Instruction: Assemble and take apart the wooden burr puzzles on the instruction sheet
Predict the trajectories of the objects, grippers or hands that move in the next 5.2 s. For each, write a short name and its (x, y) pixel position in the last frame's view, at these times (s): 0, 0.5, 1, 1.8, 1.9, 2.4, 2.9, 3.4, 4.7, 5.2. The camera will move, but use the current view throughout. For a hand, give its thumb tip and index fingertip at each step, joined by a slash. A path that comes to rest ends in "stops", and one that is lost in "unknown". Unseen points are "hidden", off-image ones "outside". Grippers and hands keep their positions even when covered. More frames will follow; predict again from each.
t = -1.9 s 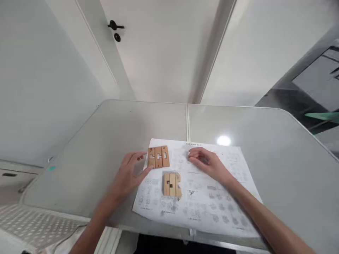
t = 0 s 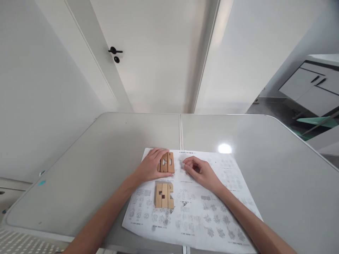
dark wooden slat with narrow notch: (159, 164) (156, 162) (155, 163) (153, 150) (156, 149) (163, 159) (164, 161) (171, 169) (153, 146) (151, 142)
dark wooden slat with wide notch: (164, 163) (160, 162) (156, 161) (156, 161) (156, 161) (156, 161) (156, 161) (156, 161) (156, 161) (159, 160)
dark wooden slat with closed slot: (171, 163) (169, 163) (168, 163) (172, 159) (172, 157) (170, 162) (171, 163) (166, 169) (150, 148) (149, 145)
left hand: (172, 176)/(171, 152) (162, 177)/(161, 152) (157, 177)/(159, 152) (151, 154)/(150, 158) (152, 153)/(153, 161) (157, 155)/(154, 164) (157, 157)/(158, 165) (164, 163)/(165, 171) (149, 147)/(150, 158) (150, 148)/(154, 152)
right hand: (184, 165)/(184, 166) (182, 169)/(181, 165) (168, 173)/(165, 154) (170, 170)/(173, 150) (169, 168)/(175, 148) (168, 175)/(174, 150) (169, 177)/(172, 149) (167, 183)/(167, 154) (167, 169)/(168, 149) (161, 172)/(164, 152)

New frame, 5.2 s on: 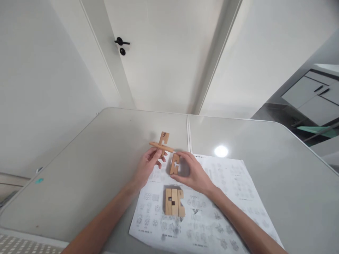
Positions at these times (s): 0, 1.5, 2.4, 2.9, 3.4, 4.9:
dark wooden slat with narrow notch: (163, 144) (178, 156) (182, 160) (221, 161) (240, 165) (240, 168)
dark wooden slat with wide notch: (174, 164) (182, 164) (182, 167) (220, 165) (241, 168) (239, 170)
dark wooden slat with closed slot: (162, 147) (176, 162) (182, 163) (222, 164) (241, 167) (241, 168)
light wooden notched bar: (168, 201) (168, 201) (168, 201) (168, 201) (168, 201) (168, 177)
light wooden notched bar: (175, 202) (175, 202) (175, 202) (175, 202) (175, 202) (173, 178)
light wooden bar with wide notch: (181, 203) (181, 203) (181, 203) (181, 203) (181, 203) (178, 180)
left hand: (162, 150)/(165, 154) (177, 167)/(181, 168) (180, 172)/(182, 176) (173, 163)/(174, 162) (174, 163)/(174, 163) (162, 155)/(162, 156)
right hand: (172, 176)/(175, 154) (180, 174)/(179, 151) (179, 174)/(182, 152) (220, 168)/(221, 153) (237, 170)/(241, 160) (164, 190)/(166, 167)

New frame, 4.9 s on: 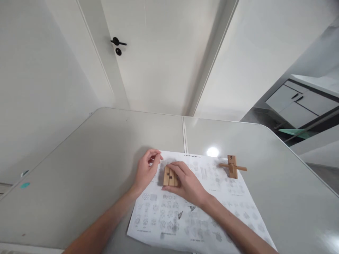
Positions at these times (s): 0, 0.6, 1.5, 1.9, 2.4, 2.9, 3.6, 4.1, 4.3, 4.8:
light wooden notched bar: (166, 176) (162, 164) (171, 172) (171, 159) (173, 157) (174, 159) (174, 167) (170, 172) (170, 172) (174, 167)
light wooden notched bar: (172, 177) (168, 165) (178, 168) stops
light wooden bar with wide notch: (176, 179) (172, 167) (186, 154) (189, 149) (186, 149) (186, 154) (178, 168) (175, 172) (175, 172) (178, 168)
left hand: (161, 155)/(161, 156) (157, 152)/(157, 152) (175, 183)/(175, 164) (175, 169)/(171, 152) (170, 159)/(176, 156) (167, 155)/(170, 166) (174, 160)/(175, 169) (174, 162)/(172, 174) (174, 163)/(171, 174) (177, 166)/(178, 172)
right hand: (163, 189)/(164, 167) (160, 177)/(162, 152) (185, 157)/(185, 149) (192, 152)/(189, 145) (193, 151)/(185, 154) (193, 152)/(185, 153) (185, 164)/(177, 164) (180, 170)/(177, 167) (180, 170)/(177, 167) (180, 167)/(177, 163)

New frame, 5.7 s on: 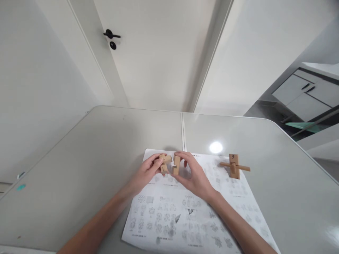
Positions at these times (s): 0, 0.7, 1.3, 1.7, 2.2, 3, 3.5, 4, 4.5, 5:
dark wooden slat with wide notch: (233, 169) (233, 169) (233, 169) (233, 169) (233, 169) (233, 169) (233, 169) (233, 169) (235, 165) (238, 161)
light wooden notched bar: (163, 166) (166, 167) (167, 163) (170, 170) (182, 152) (211, 147) stops
light wooden notched bar: (176, 165) (173, 170) (169, 163) (171, 171) (182, 152) (211, 147) stops
light wooden bar with wide notch: (166, 159) (168, 165) (168, 162) (169, 169) (182, 152) (211, 147) stops
left hand: (164, 157)/(169, 156) (175, 177)/(176, 162) (175, 176)/(171, 156) (174, 180)/(176, 161) (170, 167)/(166, 151) (168, 162)/(167, 160) (165, 159)/(164, 160) (158, 150)/(157, 159) (154, 148)/(154, 159) (156, 149)/(154, 160)
right hand: (174, 172)/(175, 155) (177, 173)/(168, 161) (178, 167)/(174, 156) (177, 166)/(180, 174) (187, 152)/(186, 163) (199, 164)/(199, 173) (211, 159)/(214, 174) (225, 155)/(219, 168) (237, 153)/(228, 169) (240, 152)/(230, 166)

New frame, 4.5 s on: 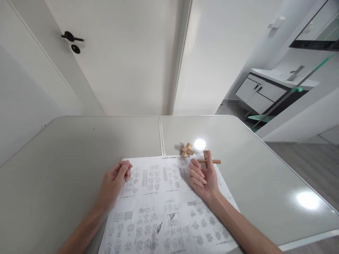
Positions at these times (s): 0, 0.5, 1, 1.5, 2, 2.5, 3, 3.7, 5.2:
dark wooden slat with narrow notch: (208, 159) (208, 161) (211, 155) (171, 172) (156, 195) (148, 187) (147, 183) (153, 175) (158, 171)
dark wooden slat with wide notch: (208, 164) (209, 161) (210, 158) (171, 170) (153, 191) (153, 184) (156, 181) (155, 181) (140, 174)
dark wooden slat with closed slot: (210, 162) (211, 163) (211, 157) (170, 172) (155, 195) (152, 186) (153, 184) (159, 177) (161, 174)
left hand: (128, 162)/(129, 175) (130, 163)/(130, 175) (132, 164)/(133, 175) (147, 182)/(148, 178) (156, 229)/(161, 176) (158, 203)/(151, 166) (159, 207)/(152, 169) (150, 187)/(153, 179) (137, 173)/(137, 176)
right hand: (208, 154)/(202, 170) (210, 152)/(204, 167) (200, 155)/(199, 169) (162, 180)/(172, 191) (151, 210)/(159, 215) (159, 183)/(155, 184) (161, 183)/(161, 187) (161, 183)/(162, 188) (161, 182)/(162, 191)

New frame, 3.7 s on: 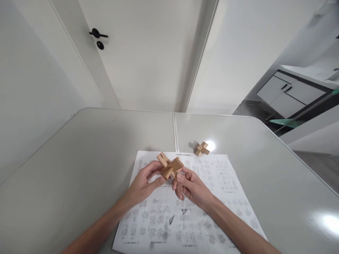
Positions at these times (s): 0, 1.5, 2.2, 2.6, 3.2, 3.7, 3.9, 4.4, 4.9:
dark wooden slat with narrow notch: (168, 165) (174, 162) (167, 174) (169, 173) (169, 170) (161, 161) (165, 168) (166, 175) (166, 175)
dark wooden slat with wide notch: (169, 171) (154, 163) hidden hidden hidden hidden hidden (153, 164) (155, 169)
dark wooden slat with closed slot: (174, 168) (175, 165) (168, 177) (174, 179) (182, 175) (182, 169) (178, 172) (179, 179) (176, 177)
left hand: (167, 175)/(169, 169) (152, 162)/(151, 165) (159, 164)/(164, 168) (159, 166)/(163, 171) (159, 164)/(162, 168) (153, 160)/(152, 161) (159, 169)/(157, 168) (152, 165)/(152, 165) (153, 165)/(155, 164)
right hand: (177, 173)/(176, 178) (178, 172)/(177, 181) (176, 181)/(171, 174) (180, 180)/(174, 171) (184, 170)/(180, 168) (183, 165)/(181, 158) (178, 169)/(179, 160) (180, 167)/(183, 169) (179, 169)/(179, 166)

